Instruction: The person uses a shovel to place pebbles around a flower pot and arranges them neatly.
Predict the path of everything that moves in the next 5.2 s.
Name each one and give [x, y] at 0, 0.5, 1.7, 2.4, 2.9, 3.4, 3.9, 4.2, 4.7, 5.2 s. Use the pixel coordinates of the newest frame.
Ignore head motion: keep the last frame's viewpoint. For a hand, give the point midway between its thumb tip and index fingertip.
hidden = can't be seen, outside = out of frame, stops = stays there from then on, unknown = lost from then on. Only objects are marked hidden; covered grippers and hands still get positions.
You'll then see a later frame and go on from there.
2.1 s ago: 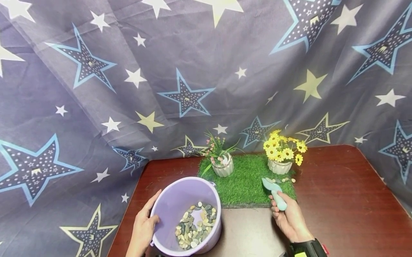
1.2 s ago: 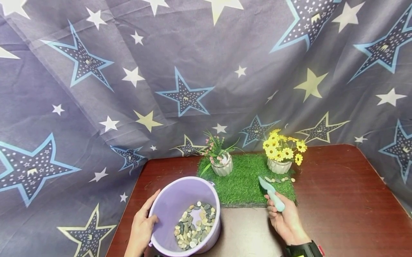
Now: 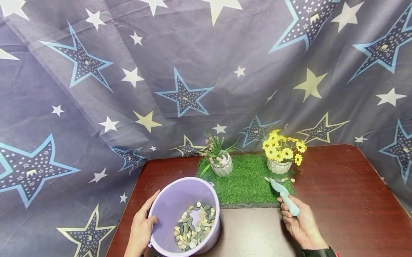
purple plastic bucket: [185, 217] [186, 216] [201, 218] [221, 222] [222, 223] [223, 223] [222, 222] [221, 222] [217, 221] [189, 218]
light blue toy shovel: [283, 194] [270, 190] [218, 206] [227, 209] [230, 227] [230, 226] [233, 219] [234, 218] [237, 209] [263, 191]
scoopful of dark gray pebbles: hidden hidden hidden hidden hidden [218, 229] [220, 221] [219, 219] [220, 207] [247, 185]
left hand: [152, 205] [152, 205] [165, 199] [194, 209] [196, 209] [194, 209] [190, 207] [190, 207] [179, 204] [152, 208]
right hand: [274, 195] [262, 192] [226, 215] [231, 219] [234, 232] [234, 231] [235, 223] [235, 223] [242, 216] [265, 202]

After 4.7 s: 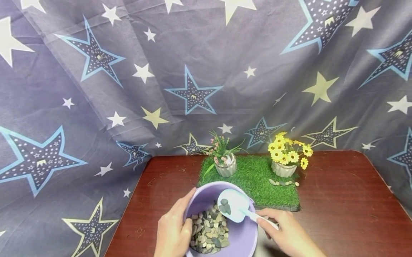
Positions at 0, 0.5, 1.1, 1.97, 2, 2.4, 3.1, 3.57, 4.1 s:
purple plastic bucket: [221, 221] [192, 216] [187, 216] stops
light blue toy shovel: [241, 210] [268, 193] [261, 191] [265, 187] [265, 187] [266, 186] stops
scoopful of dark gray pebbles: [225, 207] [252, 186] [250, 183] [261, 178] [261, 178] [261, 177] [262, 178] [265, 179] hidden
left hand: [184, 202] [156, 204] [153, 207] stops
right hand: [246, 217] [270, 204] [258, 201] [259, 195] [259, 194] [259, 191] [262, 192] stops

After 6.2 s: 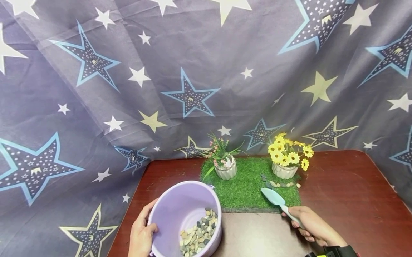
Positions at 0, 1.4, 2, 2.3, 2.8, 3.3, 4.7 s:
purple plastic bucket: [186, 219] [186, 219] [186, 219] [186, 219] [187, 219] [194, 218] [223, 225]
light blue toy shovel: [278, 202] [269, 191] [269, 188] [270, 192] [273, 194] [249, 191] [231, 228]
left hand: [151, 213] [151, 213] [151, 213] [151, 213] [151, 213] [158, 210] [196, 219]
right hand: [275, 210] [264, 198] [264, 195] [266, 199] [269, 201] [252, 205] [236, 238]

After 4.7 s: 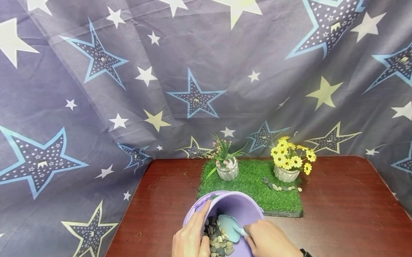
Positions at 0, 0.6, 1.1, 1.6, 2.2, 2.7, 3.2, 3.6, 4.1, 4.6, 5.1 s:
purple plastic bucket: [226, 225] [226, 225] [225, 225] [223, 224] [225, 225] [228, 226] [229, 227] [226, 226] [225, 226] [223, 226] [204, 221]
light blue toy shovel: [233, 229] [234, 242] [240, 234] [241, 231] [240, 230] [243, 240] [240, 241] [238, 243] [240, 237] [240, 236] [259, 206]
scoopful of beige pebbles: hidden hidden hidden hidden hidden hidden hidden [220, 244] [223, 238] [221, 236] [238, 200]
left hand: [199, 218] [197, 219] [192, 218] [190, 216] [193, 217] [205, 222] [205, 222] [198, 221] [195, 219] [189, 216] [166, 209]
right hand: [237, 239] [240, 249] [244, 242] [244, 236] [241, 235] [247, 244] unknown

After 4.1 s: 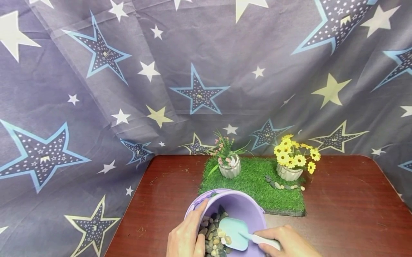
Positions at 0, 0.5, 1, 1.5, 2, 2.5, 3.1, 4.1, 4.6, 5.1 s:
purple plastic bucket: [227, 224] [225, 224] [206, 219] [188, 217] stops
light blue toy shovel: [241, 236] [241, 234] [261, 205] [267, 191] [262, 188] [260, 182] [260, 180] [263, 179] stops
scoopful of beige pebbles: [224, 236] [223, 234] [240, 199] [250, 183] [249, 180] [251, 172] [258, 172] [262, 171] [264, 170] [268, 172]
left hand: [196, 217] [190, 214] [168, 206] [152, 211] stops
right hand: [246, 239] [249, 240] [266, 214] [267, 200] [260, 197] [255, 190] [255, 189] [255, 183] [256, 182] [257, 181]

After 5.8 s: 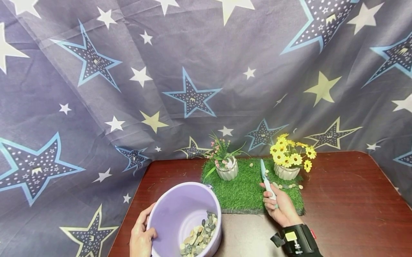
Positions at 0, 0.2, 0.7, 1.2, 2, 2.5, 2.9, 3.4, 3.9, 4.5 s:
purple plastic bucket: [185, 221] [186, 220] [185, 221] [194, 220] [222, 225] [221, 225] [223, 225] [224, 226] [220, 224] [185, 220]
light blue toy shovel: [266, 180] [265, 180] [263, 177] [227, 191] [224, 212] [226, 222] [233, 232] [234, 235] [237, 218] [254, 199]
scoopful of gray and tan pebbles: hidden hidden hidden hidden hidden hidden hidden [219, 238] [219, 216] [235, 195]
left hand: [149, 217] [149, 217] [150, 217] [157, 214] [189, 219] [190, 219] [195, 221] [196, 220] [184, 217] [151, 216]
right hand: [257, 183] [257, 183] [254, 182] [230, 199] [227, 219] [234, 233] [238, 241] [241, 241] [243, 225] [258, 209]

